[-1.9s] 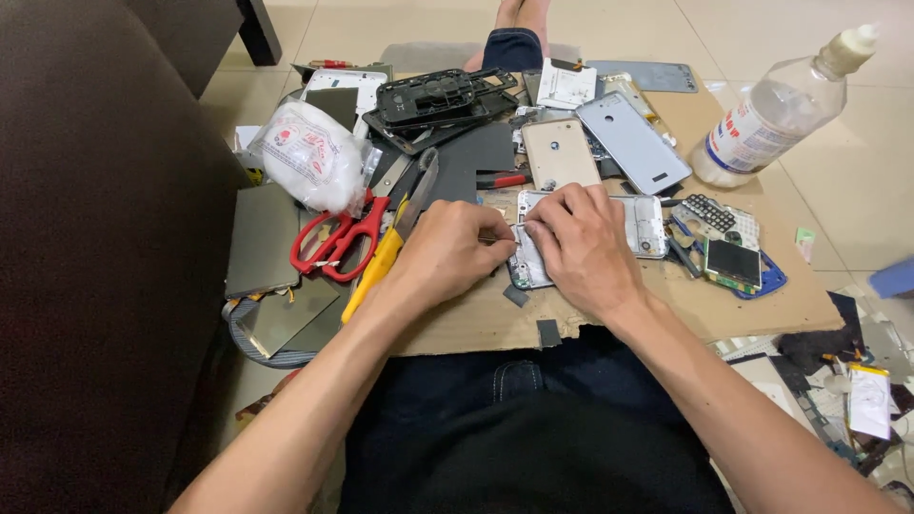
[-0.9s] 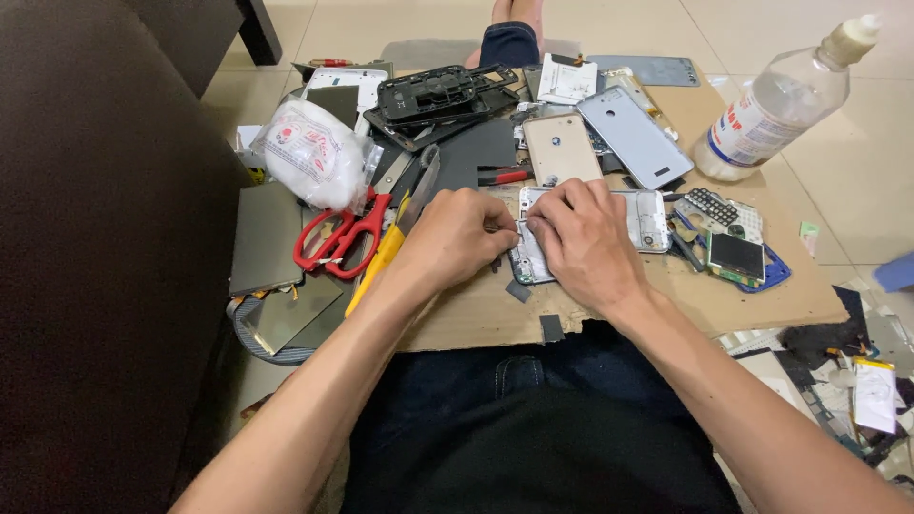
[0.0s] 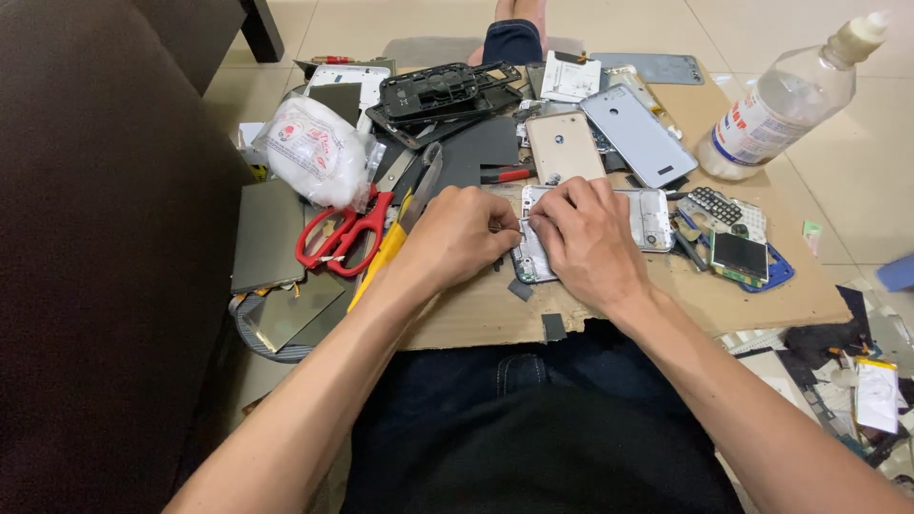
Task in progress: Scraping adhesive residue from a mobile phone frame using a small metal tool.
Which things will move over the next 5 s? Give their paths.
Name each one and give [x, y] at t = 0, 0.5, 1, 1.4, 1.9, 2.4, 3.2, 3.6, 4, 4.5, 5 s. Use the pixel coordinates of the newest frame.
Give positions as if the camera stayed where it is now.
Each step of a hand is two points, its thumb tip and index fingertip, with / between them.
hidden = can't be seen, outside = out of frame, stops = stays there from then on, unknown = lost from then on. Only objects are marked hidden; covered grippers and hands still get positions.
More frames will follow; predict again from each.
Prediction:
phone frame with silver inside and dark back: [554, 248] [555, 249] [555, 248] [556, 248] [555, 248] [547, 246] [549, 217] [549, 217] [551, 212] stops
small thin metal scraping tool: [503, 228] [499, 232] [500, 235] [504, 232] [509, 229] [482, 194] [480, 195] [487, 205] [483, 211] [489, 219] [501, 220]
left hand: [507, 238]/[514, 238] [508, 243]/[513, 237] [510, 242]/[515, 238] [505, 230]/[509, 238] [507, 231]/[504, 246] [472, 225]/[489, 181] [498, 195]/[509, 230] [509, 203]/[514, 197] [511, 201]/[516, 192] [520, 210]/[521, 203] [526, 216]/[530, 215]
right hand: [534, 216]/[535, 219] [534, 216]/[536, 219] [532, 216]/[536, 220] [533, 217]/[535, 220] [534, 216]/[536, 217] [530, 219]/[527, 203] [540, 206]/[541, 172] [538, 208]/[541, 172] [539, 205]/[543, 170] [543, 212]/[543, 169] [547, 208]/[550, 164]

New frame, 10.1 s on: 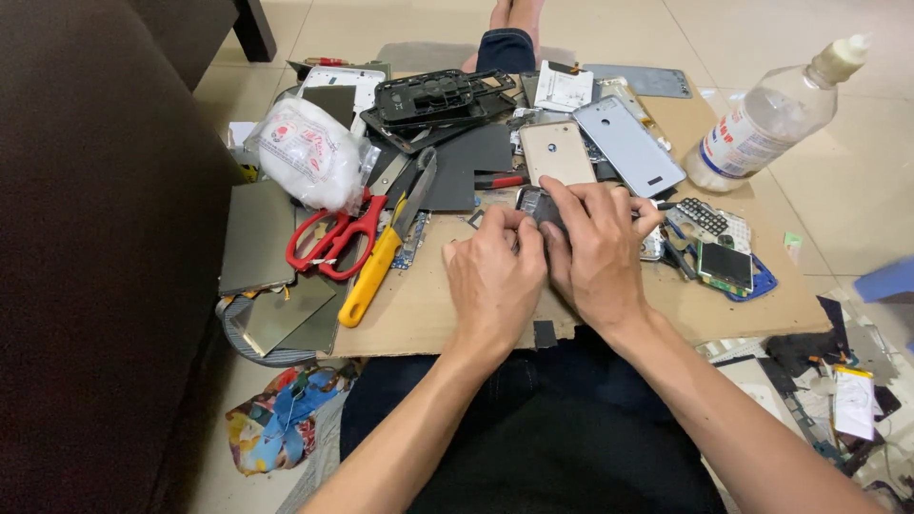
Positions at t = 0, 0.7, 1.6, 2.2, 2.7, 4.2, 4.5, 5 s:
left hand: [527, 225]/[529, 230] [530, 219]/[529, 224] [528, 218]/[528, 222] [529, 215]/[532, 219] [525, 209]/[530, 216] stops

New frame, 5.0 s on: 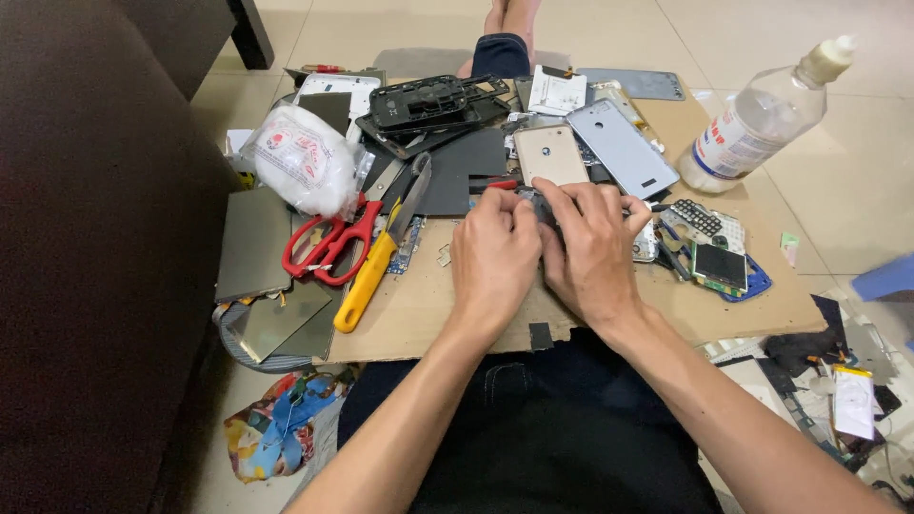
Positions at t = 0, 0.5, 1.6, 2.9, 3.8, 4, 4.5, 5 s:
phone frame with silver inside and dark back: [541, 213] [540, 213] [542, 216] [541, 216] [543, 227] [542, 242] stops
small thin metal scraping tool: [507, 214] [506, 218] [504, 218] [504, 220] [473, 202] [477, 190] [475, 227] [489, 240]
left hand: [523, 210]/[526, 212] [522, 216]/[526, 219] [520, 215]/[526, 218] [522, 216]/[527, 222] [467, 209]/[478, 197] [501, 202]/[485, 173] [492, 235]/[500, 220] [503, 247]/[510, 238]
right hand: [541, 224]/[534, 181] [538, 226]/[533, 183] [538, 227]/[532, 185] [536, 228]/[531, 184] [538, 213]/[529, 185] [530, 224]/[519, 206] [533, 221]/[511, 214] [535, 222]/[513, 216]

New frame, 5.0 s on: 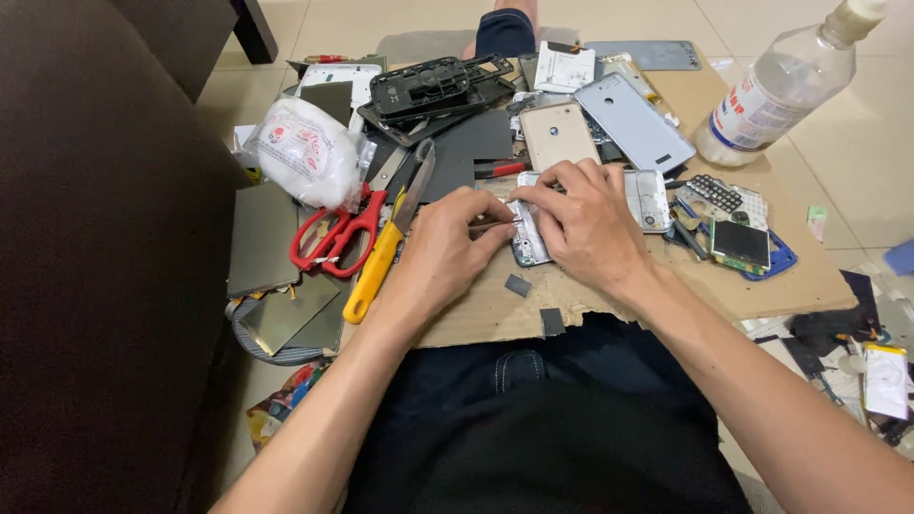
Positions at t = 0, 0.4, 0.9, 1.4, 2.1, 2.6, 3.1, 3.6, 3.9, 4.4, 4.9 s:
left hand: [507, 231]/[514, 222] [504, 230]/[514, 221] [508, 231]/[516, 228] [502, 222]/[497, 210] [507, 226]/[511, 218] [507, 227]/[513, 219] [505, 229]/[506, 226] [510, 228]/[511, 227] stops

